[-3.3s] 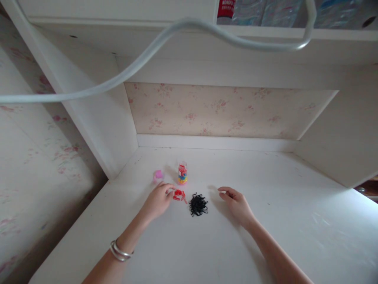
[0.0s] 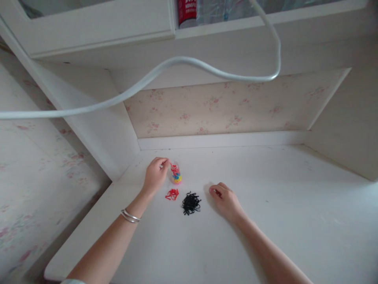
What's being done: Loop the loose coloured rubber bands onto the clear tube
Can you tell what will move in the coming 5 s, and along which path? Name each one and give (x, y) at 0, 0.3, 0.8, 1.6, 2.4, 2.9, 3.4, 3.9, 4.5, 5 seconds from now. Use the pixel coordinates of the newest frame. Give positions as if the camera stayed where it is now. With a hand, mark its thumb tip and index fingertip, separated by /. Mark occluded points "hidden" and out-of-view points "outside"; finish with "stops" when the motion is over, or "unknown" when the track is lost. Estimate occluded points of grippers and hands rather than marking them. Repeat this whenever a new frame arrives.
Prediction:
left hand: (169, 161)/(171, 162) (173, 160)/(174, 161) (174, 162)/(176, 164) (172, 162)/(175, 168) (163, 167)/(166, 168) (164, 198)/(167, 198) (163, 197)/(166, 196) (162, 195)/(163, 199) (165, 189)/(166, 196) (162, 190)/(166, 197)
right hand: (212, 189)/(210, 193) (214, 191)/(210, 195) (213, 191)/(209, 195) (211, 191)/(209, 195) (210, 191)/(208, 195) (209, 191)/(207, 195) (209, 192)/(207, 196) (210, 192)/(207, 196) (190, 193)/(187, 195) (165, 193)/(163, 194)

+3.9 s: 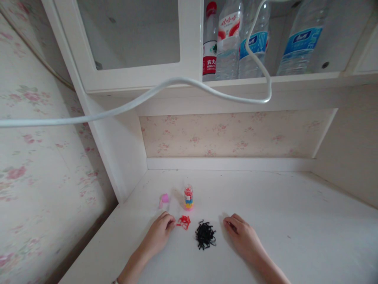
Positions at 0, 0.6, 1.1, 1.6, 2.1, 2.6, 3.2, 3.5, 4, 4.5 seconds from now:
red rubber band: hidden hidden hidden (183, 212) (187, 188) (184, 187) hidden hidden hidden hidden
red rubber band: hidden hidden hidden (173, 218) (175, 219) (173, 219) (173, 218) (173, 219) (175, 217) (187, 180)
left hand: (175, 222)/(175, 228) (180, 215)/(180, 224) (179, 217)/(181, 225) (172, 215)/(174, 221) (172, 215)/(174, 220) (170, 215)/(173, 219) (171, 216)/(174, 220) (171, 215)/(173, 220) (173, 217)/(174, 216) (185, 184)/(186, 180)
right hand: (226, 222)/(223, 227) (208, 222)/(203, 224) (183, 219)/(180, 221) (188, 212)/(186, 215) (191, 186)/(190, 189) (188, 184)/(188, 186) (186, 186)/(188, 190) (192, 181)/(191, 185) (225, 221)/(223, 225) (228, 230)/(223, 236)

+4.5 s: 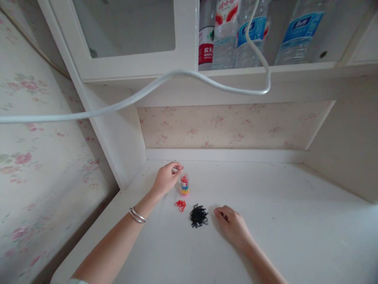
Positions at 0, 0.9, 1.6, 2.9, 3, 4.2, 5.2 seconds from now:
left hand: (180, 171)/(181, 168) (182, 172)/(185, 169) (184, 174)/(187, 169) (173, 205)/(176, 207) (172, 204)/(175, 206) (170, 200)/(172, 202) (170, 199)/(172, 203)
right hand: (218, 211)/(214, 217) (217, 214)/(214, 219) (217, 215)/(214, 220) (186, 206)/(186, 208) (185, 204)/(186, 208) (186, 177)/(185, 180) (184, 174)/(184, 181)

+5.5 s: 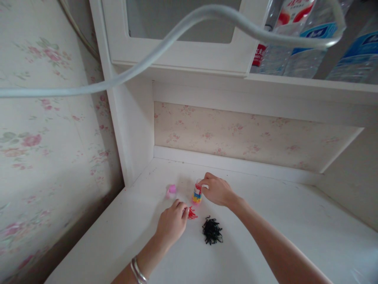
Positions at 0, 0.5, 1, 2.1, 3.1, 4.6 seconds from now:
left hand: (187, 209)/(186, 212) (188, 209)/(189, 210) (200, 189)/(199, 189) (204, 184)/(204, 185) (189, 216)/(191, 215) (184, 207)/(184, 210)
right hand: (203, 187)/(198, 189) (217, 190)/(209, 184) (246, 234)/(237, 231) (247, 238)/(237, 235) (206, 222)/(202, 221) (209, 194)/(205, 196)

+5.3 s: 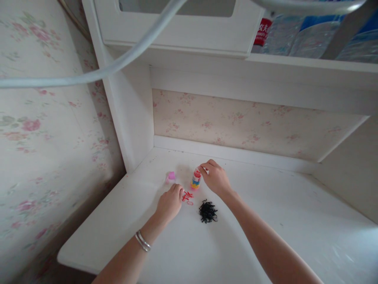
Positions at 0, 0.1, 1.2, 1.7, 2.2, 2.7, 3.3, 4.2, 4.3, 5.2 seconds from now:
red rubber band: hidden hidden hidden hidden hidden hidden hidden (182, 194) (181, 191) (191, 180)
left hand: (182, 190)/(182, 192) (182, 190)/(181, 192) (199, 167)/(199, 168) (201, 168)/(201, 168) (199, 167)/(199, 167) (187, 194)/(188, 193) (181, 195)/(181, 198) (179, 190)/(181, 191) (180, 190)/(181, 189) (195, 178)/(192, 175)
right hand: (201, 167)/(199, 169) (201, 168)/(198, 170) (237, 201)/(234, 210) (238, 202)/(235, 212) (236, 203)/(234, 213) (222, 204)/(217, 209) (192, 200)/(191, 203) (202, 169)/(198, 171) (202, 169)/(198, 170) (232, 207)/(226, 208)

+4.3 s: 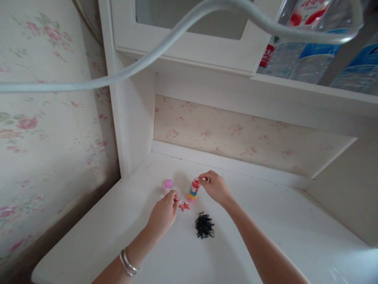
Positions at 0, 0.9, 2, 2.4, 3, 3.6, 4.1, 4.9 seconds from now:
red rubber band: (178, 202) (190, 191) (203, 182) hidden hidden hidden hidden hidden
left hand: (178, 200)/(179, 200) (194, 189)/(191, 185) (204, 177)/(202, 180) (205, 175)/(202, 184) (209, 176)/(200, 183) (210, 171)/(204, 181) (209, 177)/(202, 185) (213, 175)/(203, 182)
right hand: (201, 179)/(198, 180) (230, 222)/(224, 223) (231, 226)/(224, 226) stops

